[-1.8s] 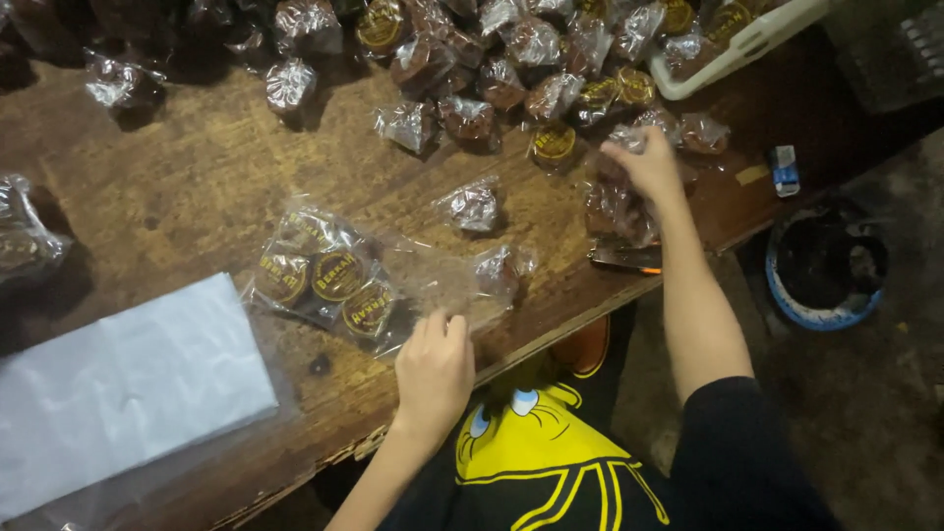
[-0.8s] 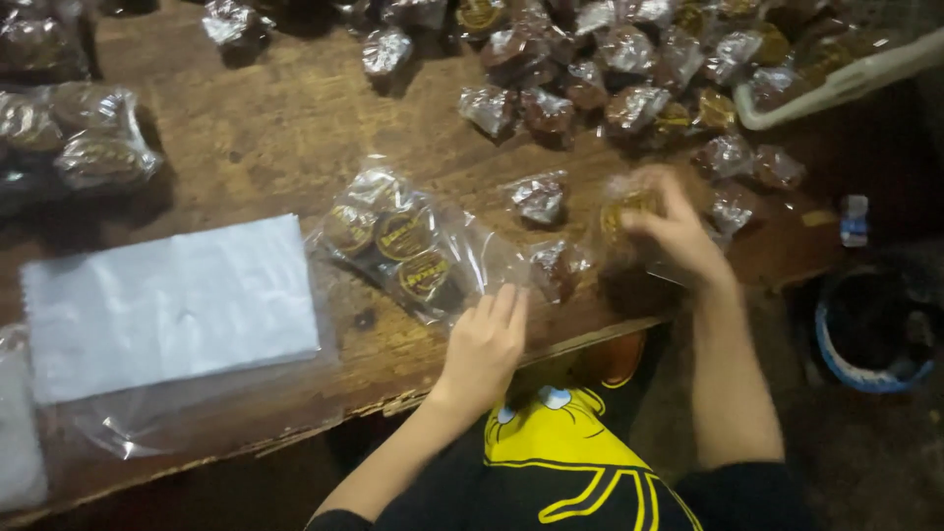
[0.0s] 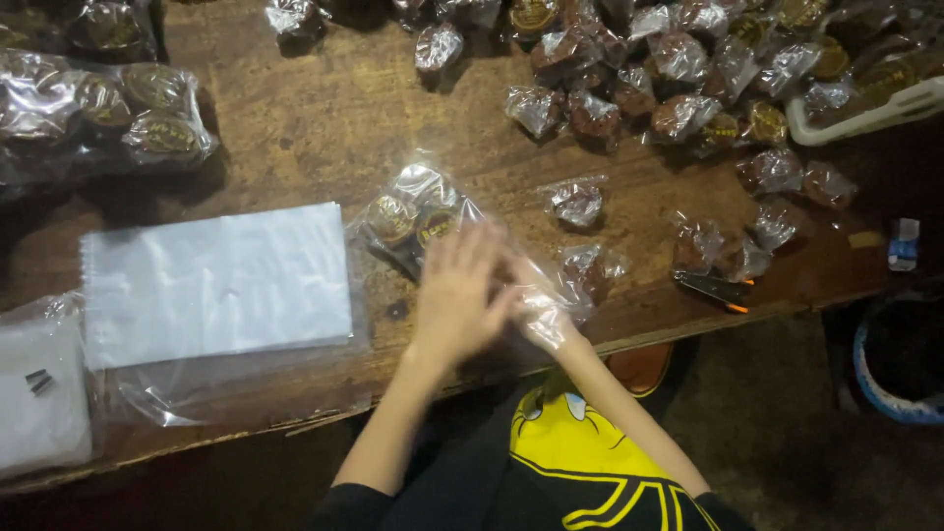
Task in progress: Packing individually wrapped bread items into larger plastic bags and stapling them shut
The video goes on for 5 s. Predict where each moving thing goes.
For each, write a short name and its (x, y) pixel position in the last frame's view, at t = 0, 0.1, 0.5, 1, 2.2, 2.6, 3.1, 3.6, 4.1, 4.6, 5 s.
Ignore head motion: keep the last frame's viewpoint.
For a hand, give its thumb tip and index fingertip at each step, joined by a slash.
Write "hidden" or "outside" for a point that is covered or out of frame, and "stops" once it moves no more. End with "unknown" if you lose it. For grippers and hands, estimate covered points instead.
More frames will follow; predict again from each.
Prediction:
clear plastic bag of breads: (450, 251) (452, 247) (453, 243) (447, 235) (451, 239) (458, 243) (455, 238) (448, 233) (447, 228) (436, 224) (478, 226)
wrapped bread with yellow label: (564, 255) (552, 258) (506, 270) hidden (499, 264) (506, 254) (512, 244) (479, 219) (474, 209) hidden hidden
left hand: (522, 292)/(503, 230) (517, 289)/(486, 231) (526, 301)/(493, 233) (476, 250)/(448, 205) (479, 251)/(452, 206) (532, 299)/(515, 245) (533, 274)/(509, 214) (493, 288)/(470, 231) (505, 294)/(470, 232) (452, 305)/(464, 272) (476, 280)/(459, 218)
right hand: (482, 305)/(486, 261) (489, 310)/(480, 275) (499, 281)/(536, 240) (490, 265)/(472, 238) (496, 273)/(517, 249) (524, 300)/(534, 306) (518, 288)/(516, 281) (485, 312)/(486, 295) (493, 265)/(487, 266) (500, 263)/(495, 253) (602, 299)/(611, 283)

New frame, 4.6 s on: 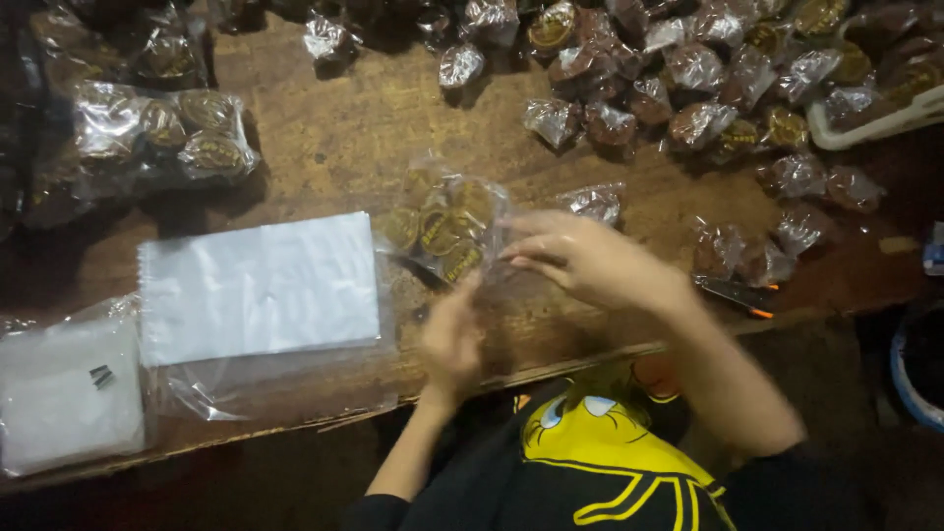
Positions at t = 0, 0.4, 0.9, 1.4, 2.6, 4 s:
clear plastic bag of breads: (450, 236) (490, 237) (486, 246) (478, 239) (496, 268) (507, 275)
black and orange stapler: (736, 295) (736, 295) (736, 295) (736, 295) (736, 295) (774, 268)
left hand: (467, 313)/(478, 281) (489, 289)/(472, 230) (473, 222)/(469, 224) (483, 197)/(438, 170) (486, 280)/(492, 266) (496, 287)/(494, 287)
right hand: (511, 271)/(506, 262) (601, 297)/(608, 282) (524, 209)/(506, 210) (485, 256)/(493, 248) (517, 276)/(509, 262) (805, 258)/(789, 234)

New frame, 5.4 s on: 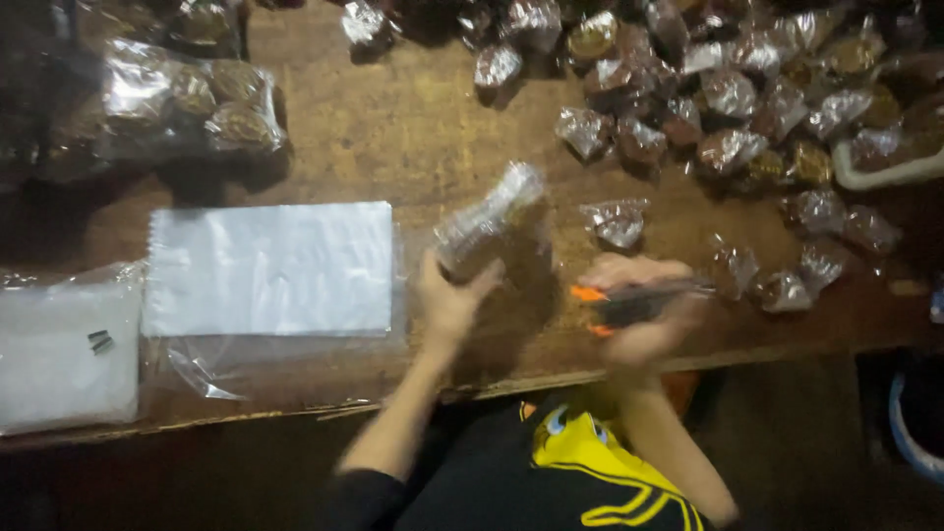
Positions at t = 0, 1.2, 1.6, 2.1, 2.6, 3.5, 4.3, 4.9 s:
black and orange stapler: (637, 299) (742, 312) stops
clear plastic bag: hidden (291, 259) (292, 255) (287, 282) (288, 255) (298, 271) (323, 267) (397, 236)
wrapped bread with yellow label: hidden hidden (638, 150) (561, 197) (561, 197) (516, 301) (519, 308) (556, 315)
wrapped bread with yellow label: hidden hidden hidden hidden (496, 74) (525, 190) stops
left hand: (501, 269)/(456, 251) (419, 296)/(413, 259) (418, 297)/(413, 257) (432, 336)/(416, 287) (413, 297)/(407, 259) (467, 292)/(443, 291) (459, 290)/(454, 283) (454, 337)/(457, 340)
right hand: (649, 328)/(633, 293) (814, 182)/(872, 163) (649, 142)/(670, 119) outside (549, 96)/(540, 55) (513, 317)/(509, 264) (537, 310)/(511, 286) (564, 311)/(545, 283)

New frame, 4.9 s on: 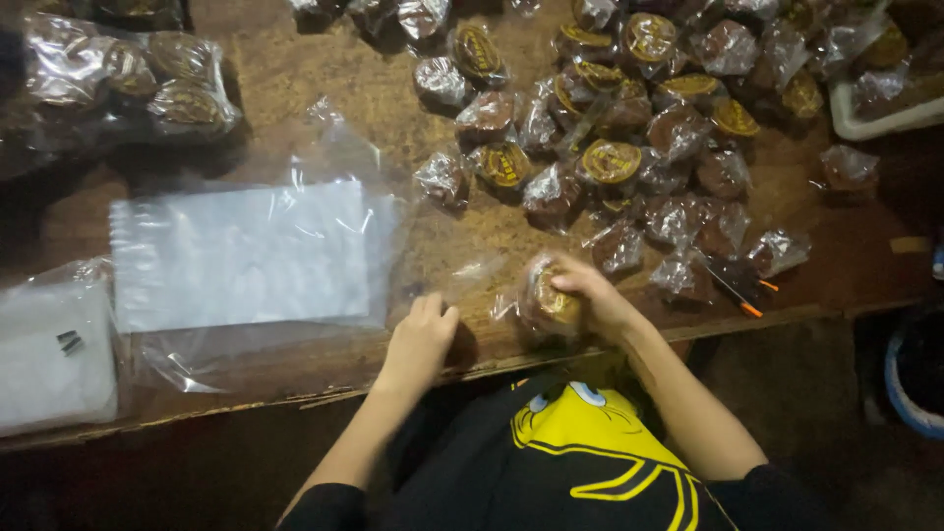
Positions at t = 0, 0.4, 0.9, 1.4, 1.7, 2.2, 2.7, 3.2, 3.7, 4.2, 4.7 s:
clear plastic bag: (376, 221) (486, 252) (508, 243) (520, 262) (477, 222) (480, 229) (456, 187) (429, 217) (441, 226) (433, 221) (440, 228)
wrapped bread with yellow label: (550, 292) (485, 306) (502, 289) (526, 310) (482, 276) (513, 263) (486, 230) (439, 251) hidden hidden hidden
wrapped bread with yellow label: (501, 167) (501, 167) (501, 167) (501, 167) (501, 167) (501, 167) (501, 167) (501, 167) (493, 163) (467, 112) (488, 148)
left hand: (442, 321)/(444, 324) (466, 293)/(461, 284) (478, 306)/(509, 265) (472, 312)/(486, 304) (455, 279)/(462, 233) (453, 252)/(455, 257) (491, 285)/(514, 270) (455, 313)/(423, 248) (494, 297)/(437, 241) (478, 282)/(432, 238) (497, 274)/(490, 229)
right hand: (552, 290)/(533, 261) (484, 271)/(468, 296) (484, 260)/(473, 245) (499, 295)/(489, 299) (502, 272)/(516, 216) (533, 228)/(508, 226) (519, 222)/(506, 206) (427, 249)/(447, 234) (489, 191)/(503, 132) (437, 123)/(475, 94) (472, 180)/(489, 121)

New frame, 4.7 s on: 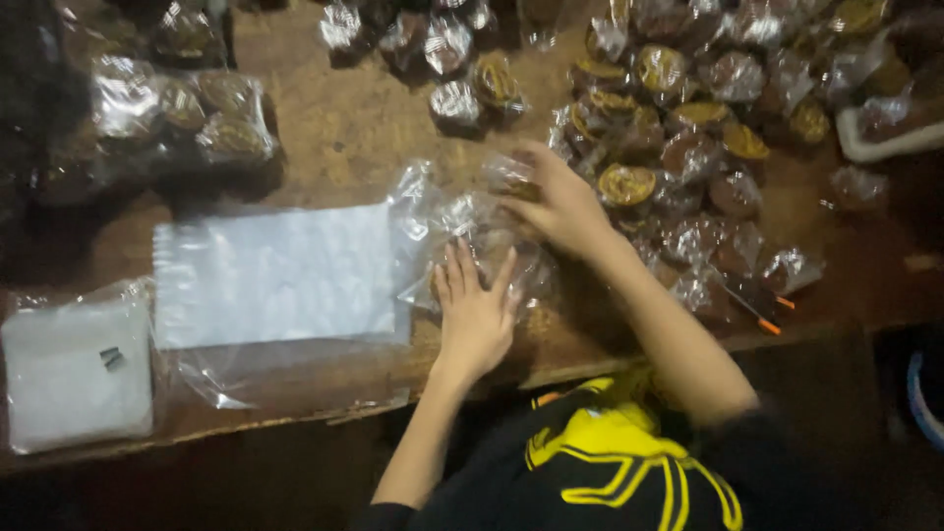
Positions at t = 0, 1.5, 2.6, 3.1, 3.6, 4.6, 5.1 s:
clear plastic bag: (465, 251) (474, 254) (440, 250) (436, 215) (437, 206) (449, 222) (449, 213)
wrapped bread with yellow label: hidden hidden (432, 276) (416, 232) (405, 215) (417, 218) (425, 215)
wrapped bread with yellow label: (513, 177) (522, 252) hidden (461, 211) (461, 209) (460, 204) (468, 203)
left hand: (519, 295)/(512, 252) (549, 270)/(500, 221) (510, 235)/(504, 228) (543, 249)/(546, 247) (504, 239)/(482, 187) (408, 192)/(399, 194) (416, 207)/(406, 215)
right hand: (497, 206)/(513, 152) (521, 269)/(540, 248) (505, 293)/(511, 290) (499, 268)/(502, 275) (491, 257)/(476, 234) (477, 277)/(476, 263) (455, 264)/(454, 246)

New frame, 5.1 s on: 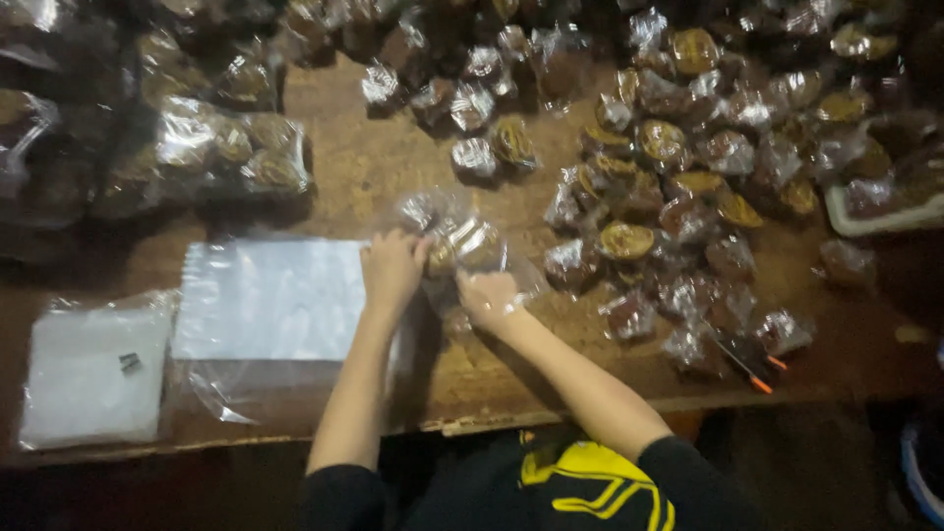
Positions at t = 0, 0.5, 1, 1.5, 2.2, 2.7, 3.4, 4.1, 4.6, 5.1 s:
clear plastic bag: (460, 254) (467, 253) (458, 243) (467, 244) (467, 253) (455, 256) (453, 256) (458, 257) (480, 286) (472, 281)
wrapped bread with yellow label: (627, 242) (627, 242) (627, 242) (627, 242) (616, 246) (641, 284) (636, 276) stops
wrapped brown bread: (571, 264) (571, 264) (571, 264) (571, 264) (571, 264) (565, 273) (564, 347) (488, 292) (488, 302) (473, 312)
left hand: (430, 246)/(420, 253) (480, 254)/(484, 222) (489, 263)/(481, 221) (524, 310)/(543, 302) (504, 287)/(511, 288) (505, 303)/(519, 282) (497, 309)/(513, 282) (523, 337)/(536, 321) (464, 269)/(464, 246) (454, 249)/(440, 219)
right hand: (463, 302)/(463, 284) (503, 270)/(501, 260) (491, 285)/(487, 247) (631, 302)/(643, 268) (614, 266)/(612, 238) (562, 279)/(552, 252) (578, 348)/(542, 297) (488, 297)/(495, 267) (481, 298)/(481, 277) (467, 298)/(459, 270)

